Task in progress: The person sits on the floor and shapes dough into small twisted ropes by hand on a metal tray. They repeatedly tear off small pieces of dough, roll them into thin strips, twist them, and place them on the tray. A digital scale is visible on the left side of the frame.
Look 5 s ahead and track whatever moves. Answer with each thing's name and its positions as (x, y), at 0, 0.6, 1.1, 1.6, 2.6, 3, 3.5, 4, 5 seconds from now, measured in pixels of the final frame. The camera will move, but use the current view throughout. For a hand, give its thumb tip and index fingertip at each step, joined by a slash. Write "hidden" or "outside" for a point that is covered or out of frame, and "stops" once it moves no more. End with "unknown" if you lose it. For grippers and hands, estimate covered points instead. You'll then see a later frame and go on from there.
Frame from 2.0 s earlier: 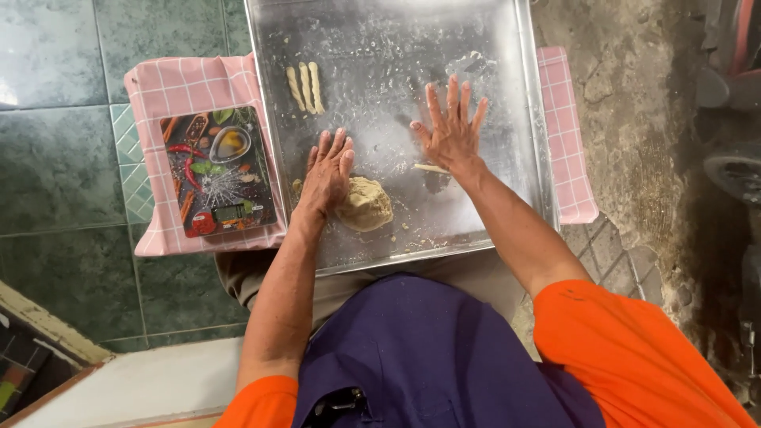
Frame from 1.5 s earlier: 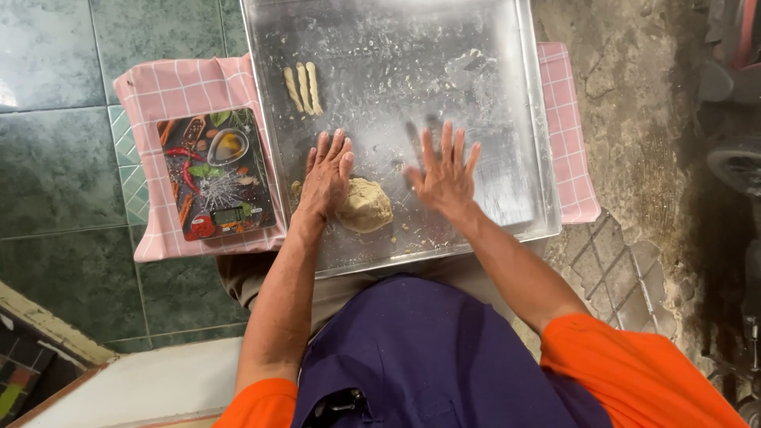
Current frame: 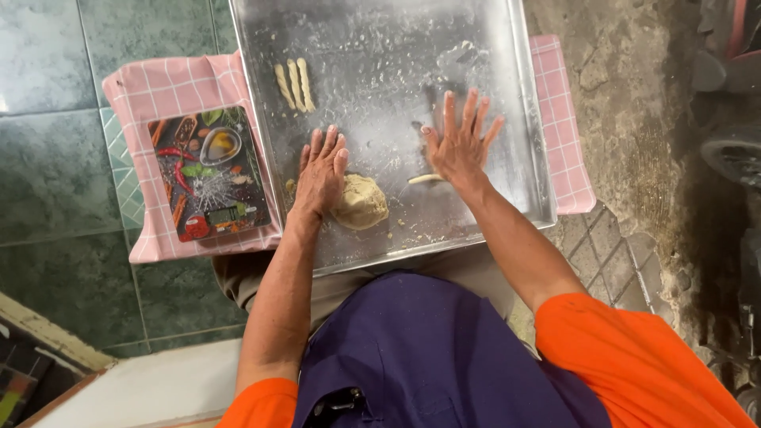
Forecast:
thin dough rope: (433, 177) (433, 179) (437, 188) (432, 165) (438, 172) (438, 170) (418, 161) (417, 161) hidden
right hand: (424, 127)/(450, 94) (432, 135)/(457, 103) (436, 162)/(457, 128) (427, 124)/(444, 94) (441, 125)/(454, 100) (441, 174)/(447, 158) (440, 174)/(444, 167) (416, 123)/(423, 101) (388, 147)/(400, 113)

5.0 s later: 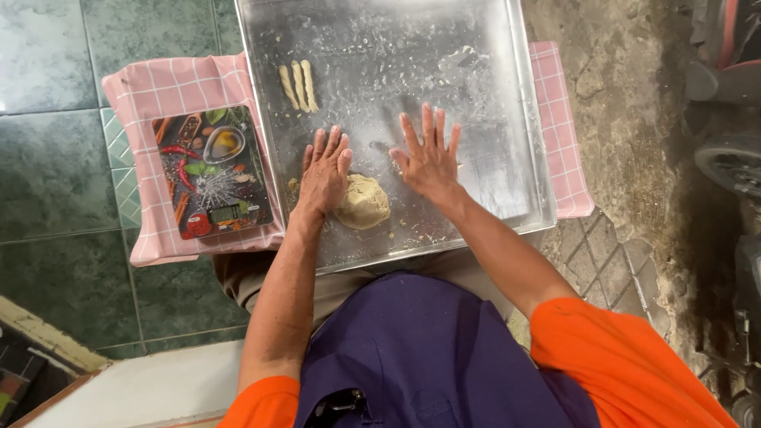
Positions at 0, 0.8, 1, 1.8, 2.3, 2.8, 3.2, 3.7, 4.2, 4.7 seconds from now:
thin dough rope: hidden (430, 163) (424, 154) (427, 154) (429, 154) (429, 154) (419, 141) (426, 174) (429, 147) (430, 170)
right hand: (391, 147)/(404, 113) (390, 133)/(407, 94) (423, 100)/(431, 72) (461, 153)/(457, 156) (415, 191)/(409, 191) (411, 179)/(400, 173) (407, 98)/(420, 64) (407, 176)/(416, 136) (430, 84)/(439, 58) (381, 167)/(386, 131)

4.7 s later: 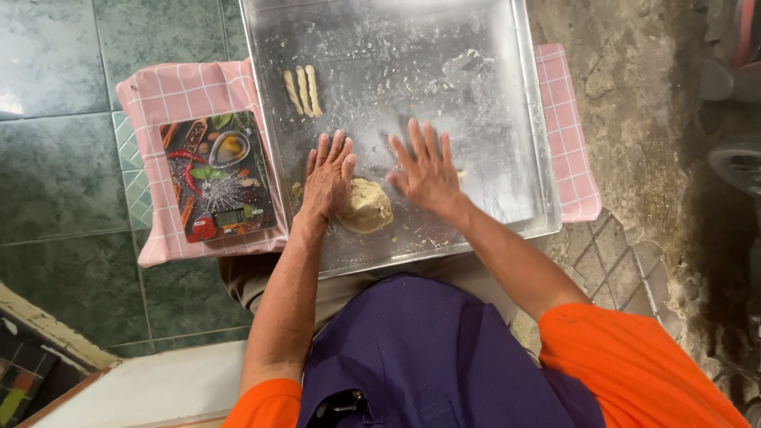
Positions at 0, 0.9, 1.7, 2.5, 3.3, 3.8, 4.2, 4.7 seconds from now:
thin dough rope: (433, 175) (428, 167) (430, 157) (427, 153) (423, 126) (431, 177) (432, 181) (431, 184)
left hand: (355, 159)/(350, 141) (342, 151)/(351, 136) (341, 153)/(352, 141) (341, 153)/(354, 141) (342, 153)/(353, 141) (346, 153)/(356, 139) (344, 154)/(355, 140) (403, 163)/(423, 155)
right hand: (383, 171)/(389, 135) (402, 150)/(412, 111) (406, 110)/(417, 73) (414, 100)/(421, 72) (403, 94)/(415, 55) (406, 207)/(418, 169) (431, 188)/(431, 179) (440, 181)/(437, 174)

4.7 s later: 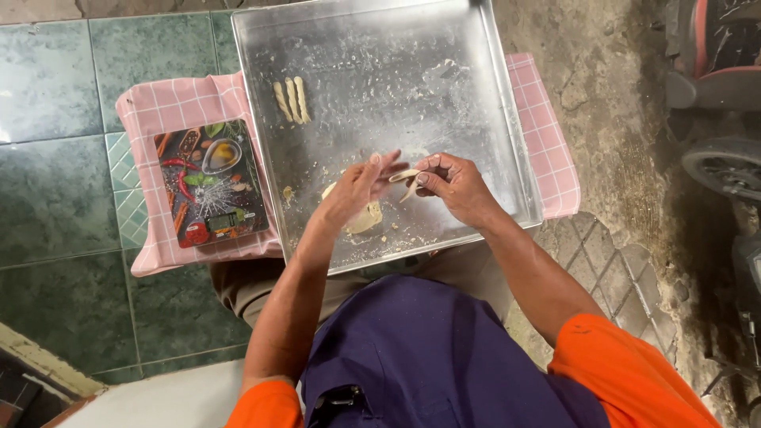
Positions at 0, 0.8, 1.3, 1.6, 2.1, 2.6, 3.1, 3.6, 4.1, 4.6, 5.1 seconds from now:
thin dough rope: (410, 177) (397, 181) (396, 183) (392, 182) (389, 186) (386, 190) (378, 198) (380, 200) stops
left hand: (382, 155)/(401, 150) (387, 186)/(395, 181) (387, 193)/(398, 194) (382, 185)/(382, 171) (383, 183)/(387, 177) (390, 198)/(387, 179) (378, 204)/(375, 188) (375, 208)/(373, 192) stops
right hand: (419, 174)/(415, 169) (400, 179)/(395, 167) (399, 173)/(399, 166) (394, 181)/(396, 168) (396, 177)/(390, 172) (397, 189)/(389, 180) (393, 199)/(389, 193) (393, 201)/(392, 194) (395, 196)/(391, 197) (393, 199)/(393, 197) (396, 204)/(393, 192)

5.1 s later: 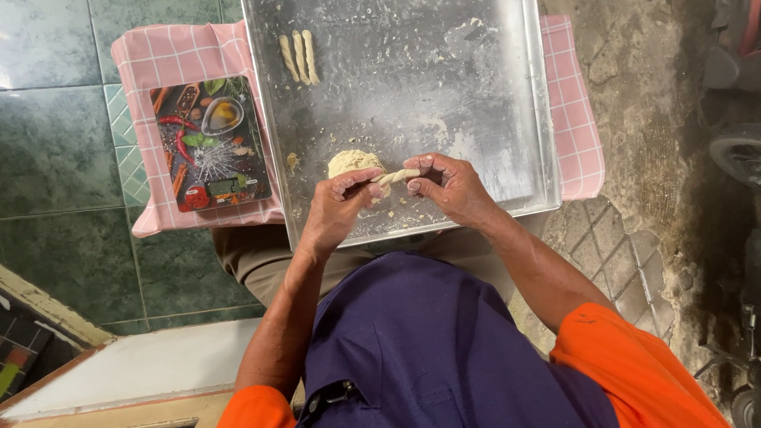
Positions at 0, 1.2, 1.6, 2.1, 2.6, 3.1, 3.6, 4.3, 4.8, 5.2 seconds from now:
thin dough rope: (397, 176) (387, 160) (373, 128) (340, 70) (321, 51) (321, 56) (318, 55) (320, 56) (318, 55) (313, 51)
left hand: (380, 187)/(382, 171) (364, 167)/(368, 164) (356, 145)/(356, 138) (336, 89)/(337, 91) (318, 76)/(322, 79) (329, 84)/(321, 82) stops
right hand: (408, 182)/(405, 168) (402, 145)/(397, 151) (385, 112)/(382, 116) (340, 48)/(350, 58) (313, 25)/(327, 34) (312, 30)/(318, 34) (304, 30)/(314, 30) (310, 29)/(322, 33) (304, 30)/(314, 5) (310, 13)/(311, 10)

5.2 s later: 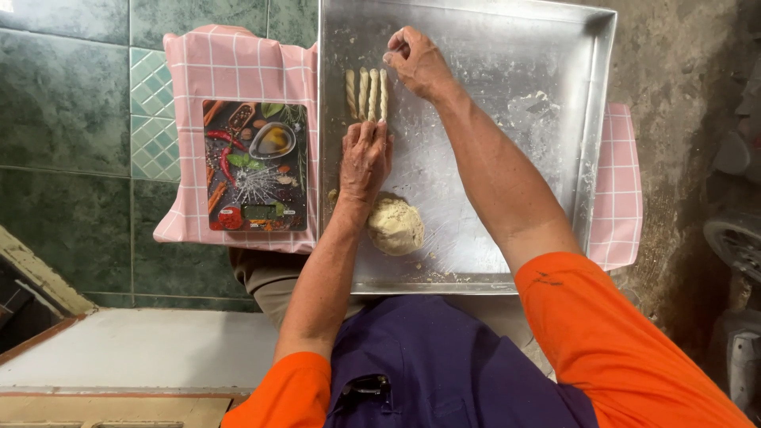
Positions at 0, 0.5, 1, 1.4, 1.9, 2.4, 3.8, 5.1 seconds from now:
left hand: (388, 135)/(382, 121) (391, 142)/(383, 131) (393, 147)/(382, 131) (397, 147)/(387, 131) (394, 153)/(384, 141) (381, 152)/(382, 149) (404, 233)/(411, 248) (403, 243)/(404, 225)
right hand: (388, 56)/(390, 53) (403, 124)/(393, 121) (401, 133)/(385, 126) (398, 135)/(382, 127) (391, 151)/(382, 128) (393, 148)/(404, 149) (414, 231)/(415, 232) (422, 246)/(427, 248)

